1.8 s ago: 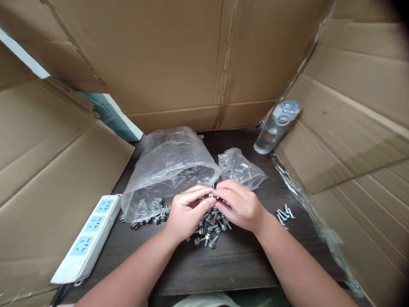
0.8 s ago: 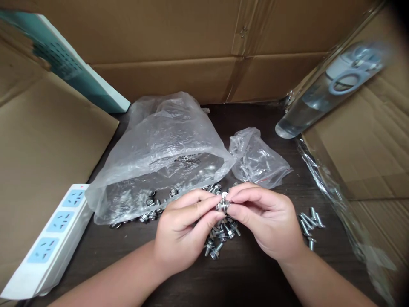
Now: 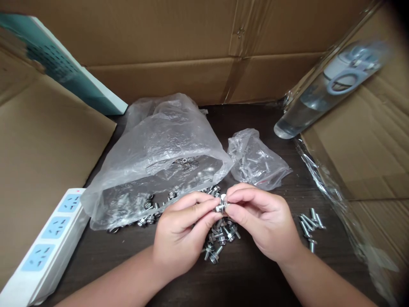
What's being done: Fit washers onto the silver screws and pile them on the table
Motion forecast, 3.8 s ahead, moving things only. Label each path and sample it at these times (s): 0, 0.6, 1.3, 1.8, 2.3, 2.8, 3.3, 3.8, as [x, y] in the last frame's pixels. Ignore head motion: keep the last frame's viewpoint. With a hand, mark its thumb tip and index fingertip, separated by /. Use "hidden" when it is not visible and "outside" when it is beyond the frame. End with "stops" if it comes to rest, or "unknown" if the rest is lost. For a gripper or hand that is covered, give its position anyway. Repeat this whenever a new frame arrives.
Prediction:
left hand: [219, 214]/[230, 205] [218, 216]/[230, 205] [223, 213]/[224, 205] [218, 213]/[221, 207] [217, 211]/[222, 205] [217, 210]/[220, 204] [221, 216]/[229, 210] [220, 211]/[224, 207]
right hand: [228, 209]/[228, 205] [228, 205]/[220, 202] [228, 209]/[219, 204] [229, 203]/[223, 212] [225, 209]/[221, 206] [232, 205]/[225, 196] [226, 206]/[230, 225] [227, 214]/[222, 207]

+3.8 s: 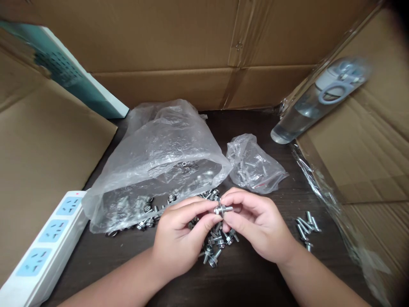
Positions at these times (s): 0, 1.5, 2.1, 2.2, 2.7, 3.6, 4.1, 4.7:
silver screw with washer: [223, 210] [220, 207] [221, 210] [221, 212] [222, 212] [223, 215] [223, 216] [226, 218]
small silver lock washer: [220, 208] [221, 206] [223, 205] [223, 207] [223, 210] [224, 213] [225, 215] [227, 216]
left hand: [220, 214]/[224, 209] [217, 213]/[223, 207] [221, 217]/[227, 211] [222, 216]/[227, 212] [223, 218]/[229, 213] [226, 219]/[230, 213] [226, 222]/[229, 216] [227, 225]/[232, 219]
right hand: [226, 216]/[222, 209] [226, 207]/[222, 207] [224, 204]/[227, 223] [224, 204]/[227, 222] [226, 212]/[222, 202] [227, 212]/[223, 219] [228, 215]/[224, 219] [230, 216]/[228, 223]

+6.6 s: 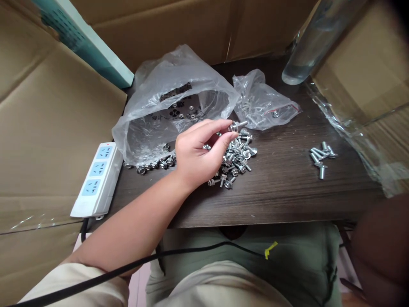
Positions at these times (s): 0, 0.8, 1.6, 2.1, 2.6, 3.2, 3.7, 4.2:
silver screw with washer: [238, 126] [232, 118] [231, 125] [234, 122] [232, 127] [236, 125] [235, 122] [238, 125]
small silver lock washer: [235, 127] [230, 118] [233, 124] [232, 122] [234, 126] [233, 125] [232, 123] [235, 126]
left hand: [237, 134]/[241, 129] [231, 127]/[230, 118] [238, 133]/[236, 124] [235, 129]/[231, 119] [239, 136]/[235, 123] [236, 134]/[234, 123] [235, 129]/[231, 120] [237, 134]/[236, 124]

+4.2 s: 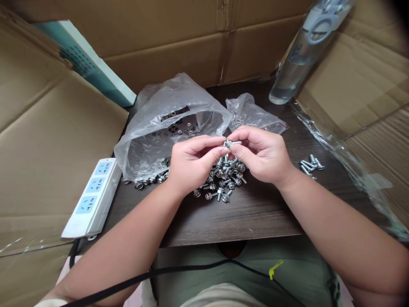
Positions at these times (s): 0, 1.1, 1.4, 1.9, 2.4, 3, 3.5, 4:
silver screw with washer: [231, 143] [228, 152] [227, 150] [224, 151] [225, 152] [227, 153] hidden hidden
left hand: [231, 151]/[230, 143] [228, 157]/[236, 152] [231, 155]/[232, 150] [226, 153]/[229, 152] [228, 153]/[229, 153] [226, 156]/[228, 155] [212, 144]/[201, 161] [194, 136]/[182, 166]
right hand: [230, 148]/[228, 148] [230, 145]/[236, 153] [226, 144]/[232, 152] [225, 151]/[226, 149] [225, 152]/[226, 150] [229, 151]/[228, 152] [239, 134]/[245, 145] outside/[406, 126]

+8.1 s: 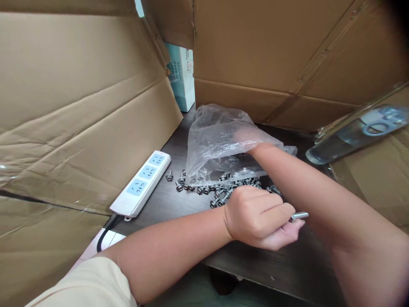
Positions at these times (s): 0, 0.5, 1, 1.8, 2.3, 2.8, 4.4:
silver screw with washer: [299, 217] [298, 207] [290, 196] [285, 185] [288, 174] [310, 209] [294, 221]
small silver lock washer: hidden [278, 174] [282, 179] [290, 185] [281, 192] [281, 191] hidden
left hand: [301, 221]/[283, 219] [304, 216]/[290, 206] [292, 204]/[290, 199] [289, 190]/[286, 202] [287, 177]/[288, 190] [310, 209]/[310, 223] [281, 219]/[285, 229]

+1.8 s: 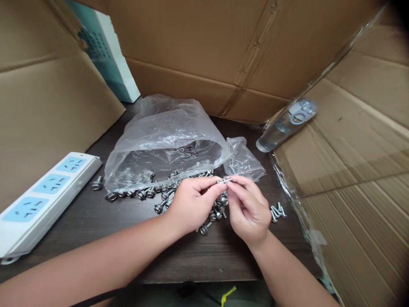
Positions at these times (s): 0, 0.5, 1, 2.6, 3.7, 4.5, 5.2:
silver screw with washer: [224, 181] [221, 171] [232, 207] [217, 224] [220, 180] [218, 181] [215, 183]
small silver lock washer: hidden hidden hidden hidden [234, 181] [225, 182] [218, 183]
left hand: [227, 186]/[225, 199] [219, 174]/[222, 187] [228, 207]/[235, 220] [195, 228]/[215, 232] [219, 179]/[213, 197] [220, 180]/[216, 193] [217, 177]/[213, 194]
right hand: [230, 193]/[225, 183] [235, 189]/[231, 189] [236, 188]/[231, 190] [160, 148]/[166, 153] [237, 182]/[229, 175] [227, 183]/[220, 176] [224, 192]/[213, 183]

